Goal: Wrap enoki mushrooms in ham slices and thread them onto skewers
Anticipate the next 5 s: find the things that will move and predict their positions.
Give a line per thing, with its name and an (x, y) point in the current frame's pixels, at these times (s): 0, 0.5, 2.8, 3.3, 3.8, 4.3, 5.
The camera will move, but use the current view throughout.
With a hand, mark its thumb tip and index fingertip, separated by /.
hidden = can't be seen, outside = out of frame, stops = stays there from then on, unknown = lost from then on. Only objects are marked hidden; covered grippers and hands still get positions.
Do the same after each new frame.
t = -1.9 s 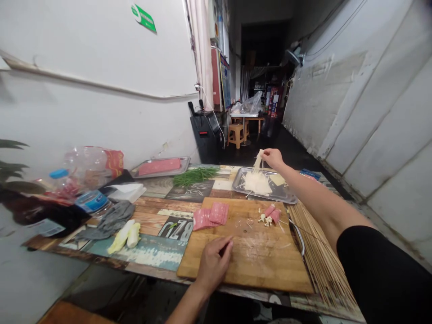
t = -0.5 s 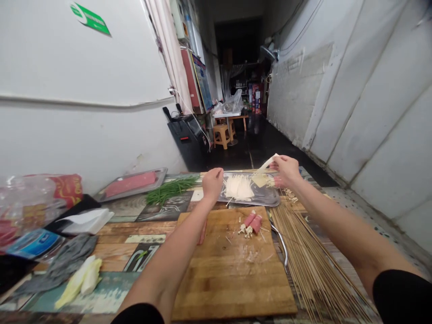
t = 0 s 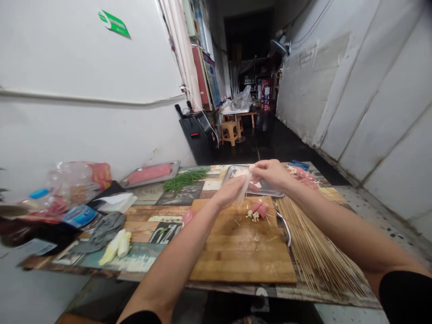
small bunch of enoki mushrooms: (246, 183) hidden (208, 232) hidden hidden hidden hidden
pink ham slice: hidden hidden (217, 241) (221, 236) (219, 236) (219, 235) (223, 232)
right hand: (248, 170)/(251, 172) (230, 207)/(232, 208) (229, 253)/(228, 253) (229, 239)/(226, 241) unknown

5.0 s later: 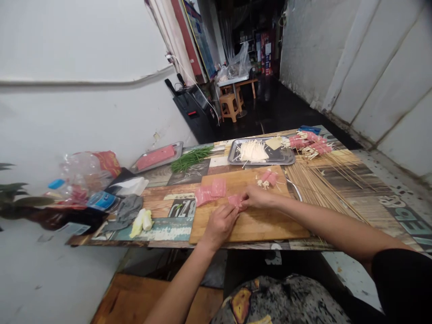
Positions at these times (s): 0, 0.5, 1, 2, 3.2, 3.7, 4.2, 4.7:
left hand: (239, 214)/(242, 210) (238, 210)/(242, 210) (237, 210)/(239, 208) (235, 207)/(237, 206) (235, 201)/(235, 206) (234, 199)/(235, 204) (236, 198)/(237, 197) (239, 197)/(238, 197)

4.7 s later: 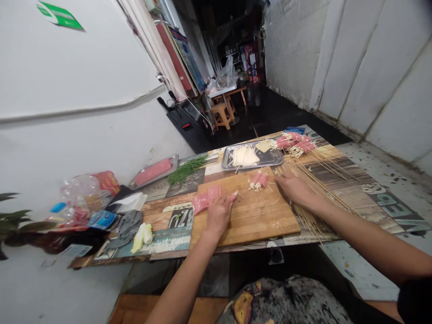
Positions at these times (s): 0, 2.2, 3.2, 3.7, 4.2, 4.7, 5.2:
ham and enoki roll: (257, 179) hidden (232, 201) stops
ham and enoki roll: (263, 181) hidden (237, 203) stops

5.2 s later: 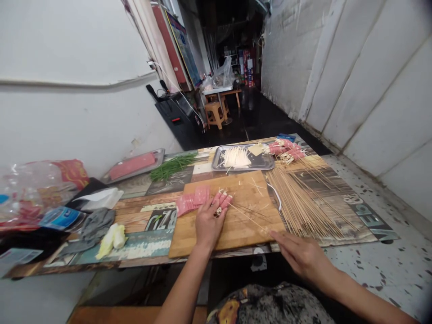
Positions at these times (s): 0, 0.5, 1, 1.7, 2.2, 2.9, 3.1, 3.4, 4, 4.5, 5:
bamboo skewer: (248, 211) (248, 211) (248, 211) (248, 211) (248, 209) (248, 206) (248, 205) (247, 205) (244, 204) stops
bamboo skewer: (255, 222) (254, 225) (253, 224) (251, 222) (250, 219) (248, 214) (248, 215) (247, 215) (244, 213) stops

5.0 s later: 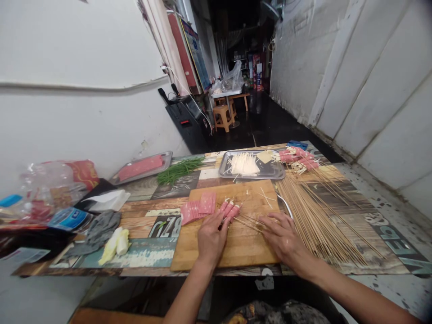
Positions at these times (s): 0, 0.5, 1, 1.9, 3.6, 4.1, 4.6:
left hand: (230, 218)/(232, 206) (230, 218)/(232, 206) (229, 218)/(231, 206) (229, 218)/(233, 206) (232, 224)/(236, 218) (237, 235)/(235, 244) (238, 234)/(237, 242)
right hand: (267, 233)/(257, 230) (264, 232)/(257, 231) (261, 227)/(252, 223) (254, 227)/(248, 226) (262, 185)/(264, 188) (207, 214)/(211, 209) (209, 200)/(210, 203)

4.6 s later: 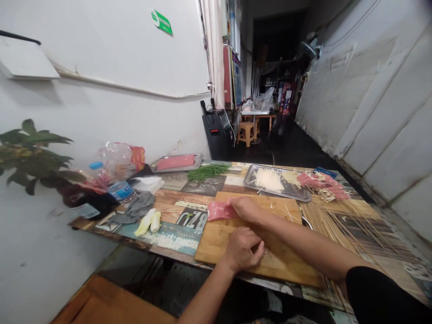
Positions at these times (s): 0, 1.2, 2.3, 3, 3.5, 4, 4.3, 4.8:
pink ham slice: (230, 208) (265, 229) stops
small bunch of enoki mushrooms: hidden hidden hidden hidden hidden (261, 181) (264, 180) (273, 169)
left hand: (262, 243)/(258, 251) (250, 230)/(255, 226) (253, 231)/(258, 231) (253, 231)/(259, 230) (254, 232)/(260, 231) (261, 185)/(260, 181) (265, 180)/(263, 184) (266, 185)/(264, 188)
right hand: (234, 204)/(234, 207) (271, 183)/(267, 182) (263, 174)/(263, 175) (259, 180)/(259, 182) (268, 184)/(269, 187) (266, 180)/(265, 182) (267, 180)/(265, 182) (278, 157)/(274, 160)

